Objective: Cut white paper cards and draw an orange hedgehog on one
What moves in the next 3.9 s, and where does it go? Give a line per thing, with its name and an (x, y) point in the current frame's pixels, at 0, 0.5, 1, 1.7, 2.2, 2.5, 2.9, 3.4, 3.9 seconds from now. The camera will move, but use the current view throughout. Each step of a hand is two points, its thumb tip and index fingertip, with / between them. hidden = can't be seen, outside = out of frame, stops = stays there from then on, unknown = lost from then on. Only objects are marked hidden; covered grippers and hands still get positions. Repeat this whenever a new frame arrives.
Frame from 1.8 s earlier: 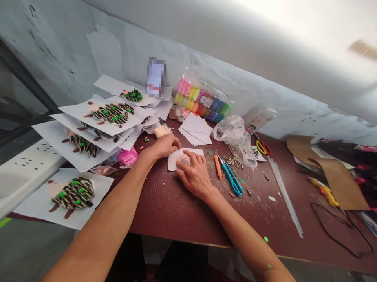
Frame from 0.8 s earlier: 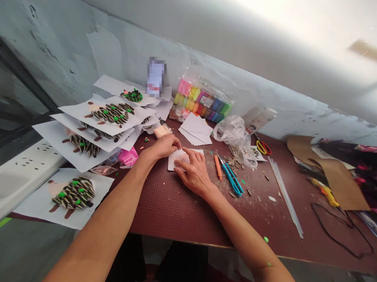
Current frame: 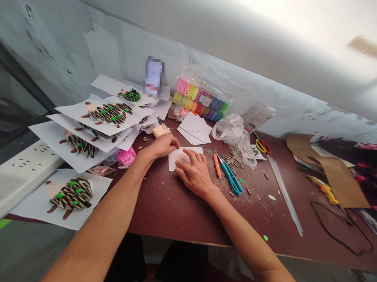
right hand: (175, 169)/(175, 164) (179, 168)/(178, 162) (176, 169)/(176, 164) (177, 168)/(176, 159) (177, 168)/(178, 164) (178, 168)/(179, 159) (175, 166)/(177, 159) (175, 169)/(178, 163) (179, 165)/(180, 156)

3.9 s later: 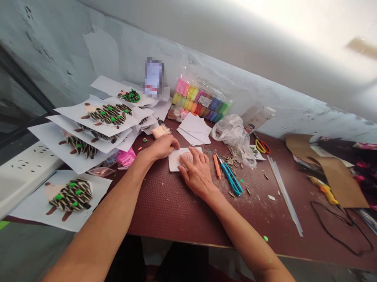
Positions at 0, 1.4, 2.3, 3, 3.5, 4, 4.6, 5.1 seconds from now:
small packet of peach clay: (160, 131) (160, 131) (160, 131) (164, 133) (166, 135) (173, 133) (184, 140) (184, 144)
left hand: (171, 147)/(178, 149) (171, 147)/(179, 149) (171, 147)/(178, 150) (169, 139)/(175, 131) (169, 137)/(174, 130) (179, 127)/(175, 127) (188, 135)/(185, 133) (190, 140)/(187, 139)
right hand: (179, 166)/(180, 157) (177, 167)/(180, 159) (183, 164)/(185, 167) (197, 158)/(192, 155) (199, 158)/(194, 156) (197, 152)/(195, 155) (186, 141)/(185, 146) (188, 146)/(186, 147)

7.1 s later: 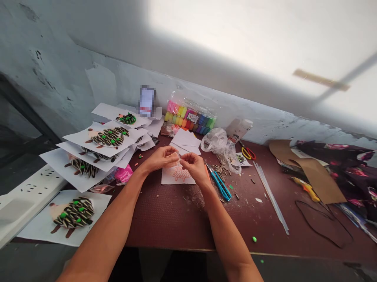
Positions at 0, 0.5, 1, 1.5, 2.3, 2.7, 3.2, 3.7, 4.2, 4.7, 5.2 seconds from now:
small packet of peach clay: (176, 160) (175, 160) (175, 160) (175, 161) (165, 154) (161, 153) (155, 153) stops
left hand: (179, 158)/(178, 156) (179, 159)/(177, 161) (179, 158)/(176, 161) (178, 159)/(176, 163) (166, 151)/(173, 147) (169, 160)/(173, 161) (169, 162)/(173, 164) stops
right hand: (178, 160)/(182, 159) (176, 164)/(179, 164) (178, 162)/(177, 163) (180, 161)/(179, 164) (179, 167)/(176, 168) (179, 168)/(177, 168) (177, 168)/(175, 169) (180, 170)/(175, 169) (179, 172)/(175, 172) (181, 170)/(176, 171) (178, 172)/(175, 175)

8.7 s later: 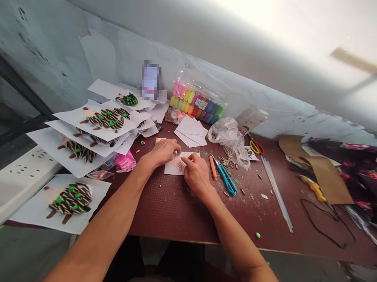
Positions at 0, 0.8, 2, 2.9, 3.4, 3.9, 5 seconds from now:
small packet of peach clay: (159, 140) (159, 140) (159, 140) (167, 143) (177, 144) (186, 154) (186, 156)
left hand: (174, 152)/(178, 154) (174, 152)/(178, 154) (173, 152)/(178, 154) (167, 145)/(172, 139) (184, 145)/(180, 146) (193, 156)/(183, 157) (190, 158)/(182, 160)
right hand: (186, 163)/(181, 161) (189, 163)/(180, 158) (180, 167)/(178, 169) (193, 156)/(191, 160) (189, 156)/(186, 156) (191, 154)/(186, 155) (188, 160)/(187, 161)

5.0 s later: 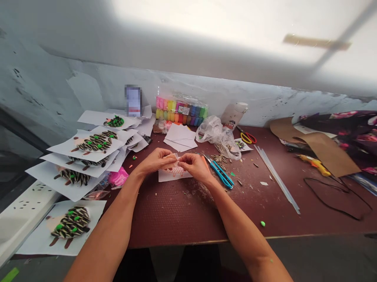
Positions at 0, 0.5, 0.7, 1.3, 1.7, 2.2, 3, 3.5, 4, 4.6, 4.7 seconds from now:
small packet of peach clay: (174, 160) (174, 161) (174, 160) (174, 159) (175, 159) (175, 160) (158, 153) (148, 154) stops
left hand: (179, 160)/(172, 164) (179, 161)/(174, 165) (179, 161)/(174, 165) (180, 159)/(171, 164) (181, 159)/(171, 168) (177, 162)/(171, 165) (155, 151)/(162, 144) (166, 158)/(170, 157) stops

